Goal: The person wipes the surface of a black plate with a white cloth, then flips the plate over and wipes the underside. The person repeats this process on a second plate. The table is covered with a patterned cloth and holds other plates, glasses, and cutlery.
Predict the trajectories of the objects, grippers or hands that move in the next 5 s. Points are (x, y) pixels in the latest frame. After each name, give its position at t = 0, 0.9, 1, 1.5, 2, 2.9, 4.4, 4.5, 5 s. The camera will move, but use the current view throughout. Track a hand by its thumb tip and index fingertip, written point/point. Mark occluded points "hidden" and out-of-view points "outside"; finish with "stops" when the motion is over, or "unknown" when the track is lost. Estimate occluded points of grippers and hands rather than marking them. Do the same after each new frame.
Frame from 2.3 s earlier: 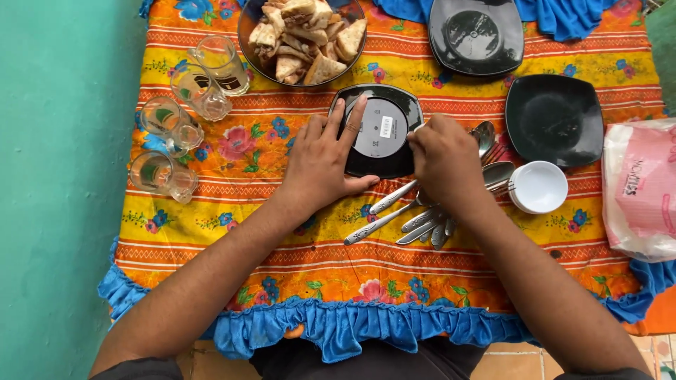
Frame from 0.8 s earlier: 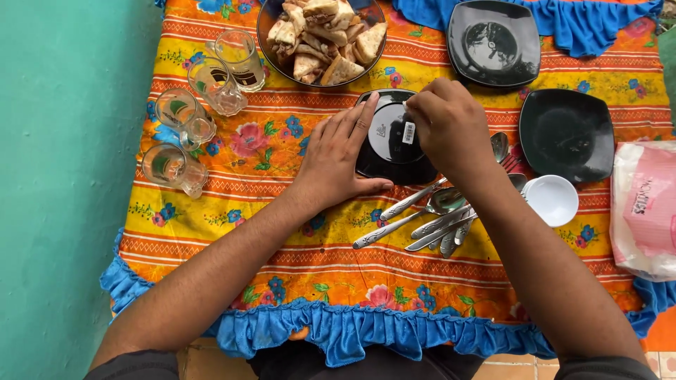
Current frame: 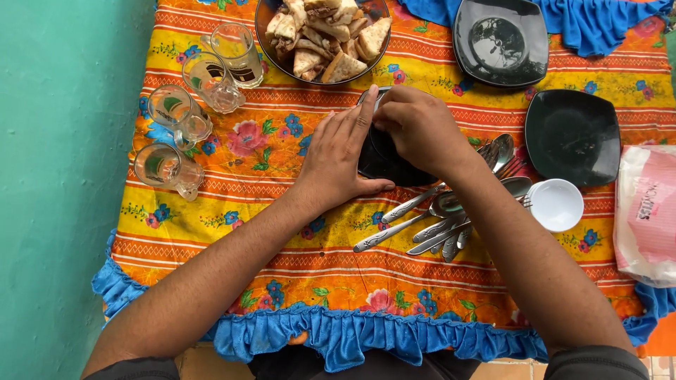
small white wiping cloth: hidden (399, 160) (405, 158) (401, 103) (419, 150) (423, 127) (399, 157) (406, 159) (452, 130)
left hand: (394, 186)/(373, 92) (396, 186)/(373, 92) (396, 185)/(373, 91) (394, 184)/(379, 89) (396, 183)/(383, 92) (396, 184)/(383, 93) (394, 184)/(383, 92) (394, 185)/(384, 92) (388, 183)/(396, 143)
right hand: (380, 121)/(378, 125) (418, 164)/(407, 168) (425, 164)/(412, 166) (412, 108)/(406, 111) (434, 154)/(424, 155) (433, 131)/(429, 136) (413, 161)/(409, 168) (420, 162)/(419, 168) (458, 135)/(449, 130)

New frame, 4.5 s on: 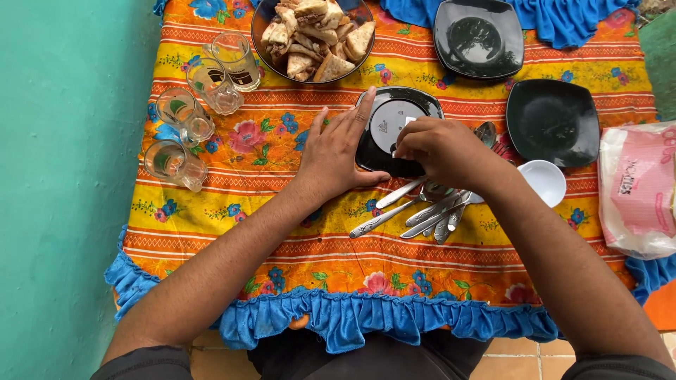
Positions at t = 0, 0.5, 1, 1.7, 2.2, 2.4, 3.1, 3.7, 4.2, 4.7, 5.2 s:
black square plate: (398, 131) (397, 128) (397, 128) (385, 97) (389, 135) (392, 133) (394, 133) (391, 134) (389, 135) (397, 137) (397, 133)
small white wiping cloth: (396, 153) (437, 123) (460, 100) (452, 104) (437, 116) (433, 116) (425, 110) (402, 110) (364, 116) (375, 159) (408, 108)
left hand: (387, 179)/(371, 91) (381, 179)/(387, 139) (391, 168)/(383, 141) (361, 62)/(341, 99) (366, 142)/(340, 103) (380, 166)/(347, 100) (397, 191)/(364, 91) (398, 194)/(360, 89) (395, 193)/(359, 89) (397, 191)/(359, 89) (401, 190)/(366, 89)
right hand: (409, 154)/(409, 160) (443, 128)/(434, 123) (462, 97)/(458, 91) (454, 98)/(451, 94) (441, 108)/(435, 101) (436, 110)/(430, 104) (426, 114)/(425, 99) (401, 117)/(402, 115) (374, 119)/(367, 122) (387, 158)/(379, 165) (417, 115)/(414, 113)

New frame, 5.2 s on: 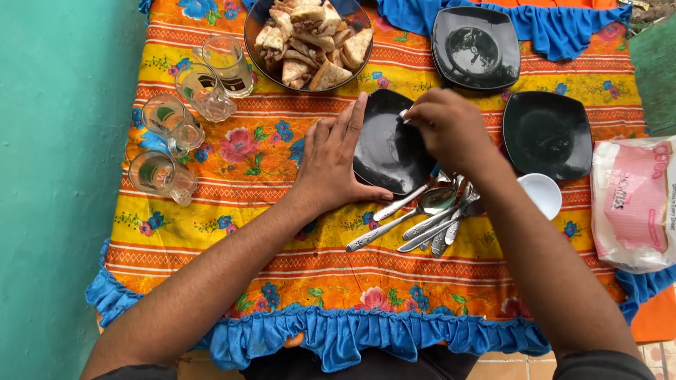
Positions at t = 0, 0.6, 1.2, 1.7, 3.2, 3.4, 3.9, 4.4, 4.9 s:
small white wiping cloth: (405, 115) (379, 170) (398, 108) (384, 107) (371, 114) (362, 145) (400, 137) (404, 96) (369, 120)
right hand: (414, 122)/(410, 120) (390, 173)/(384, 174) (395, 115)/(399, 104) (388, 112)/(386, 110) (379, 121)/(377, 120) (375, 145)/(365, 147) (406, 145)/(402, 141) (405, 101)/(406, 94) (379, 119)/(372, 120)

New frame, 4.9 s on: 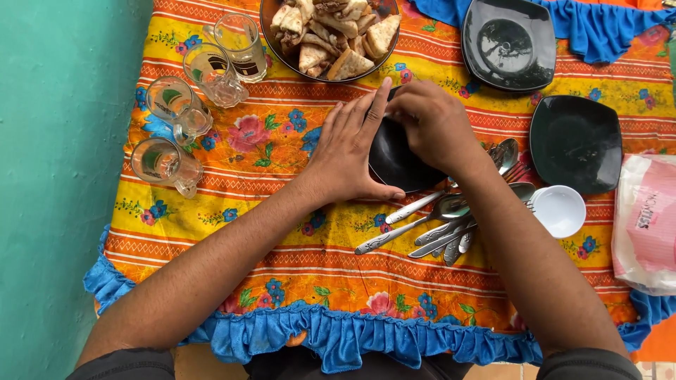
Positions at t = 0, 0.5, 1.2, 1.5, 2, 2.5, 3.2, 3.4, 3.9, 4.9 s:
black square plate: (417, 138) (416, 140) (418, 140) (422, 141) (424, 142) (423, 143) (435, 138) (435, 143) (423, 144) (431, 143)
small white wiping cloth: (388, 113) (425, 97) (390, 168) (418, 185) (431, 102) (382, 135) (448, 97) (429, 106) (402, 126) (413, 107)
left hand: (405, 198)/(388, 84) (409, 204)/(388, 86) (399, 195)/(388, 82) (401, 193)/(396, 83) (401, 194)/(380, 80) (400, 195)/(386, 85) (399, 184)/(385, 83) (392, 174)/(384, 82) (397, 198)/(384, 82) (399, 182)/(382, 79)
right hand: (398, 113)/(391, 114) (425, 100)/(423, 96) (402, 169)/(398, 174) (426, 189)/(419, 194) (433, 109)/(433, 105) (393, 138)/(386, 140) (451, 107)/(450, 102) (434, 113)/(430, 110) (412, 136)/(405, 134) (417, 117)/(414, 111)

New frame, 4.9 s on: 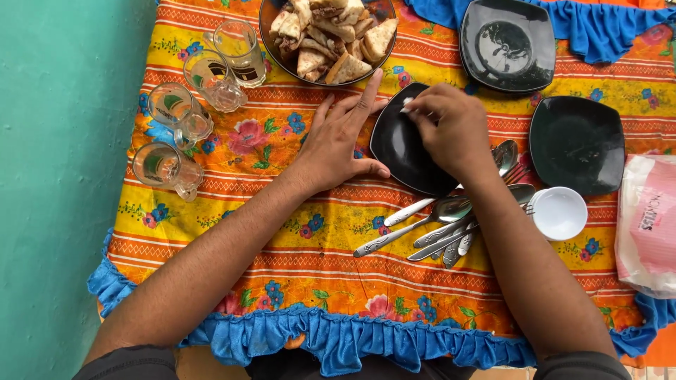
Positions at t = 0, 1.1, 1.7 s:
small white wiping cloth: (408, 104) (410, 122) (449, 101)
left hand: (394, 179)/(375, 77) (386, 159)/(370, 70) (415, 197)/(393, 85)
right hand: (412, 115)/(408, 108) (416, 132)/(414, 129) (450, 113)/(451, 104)

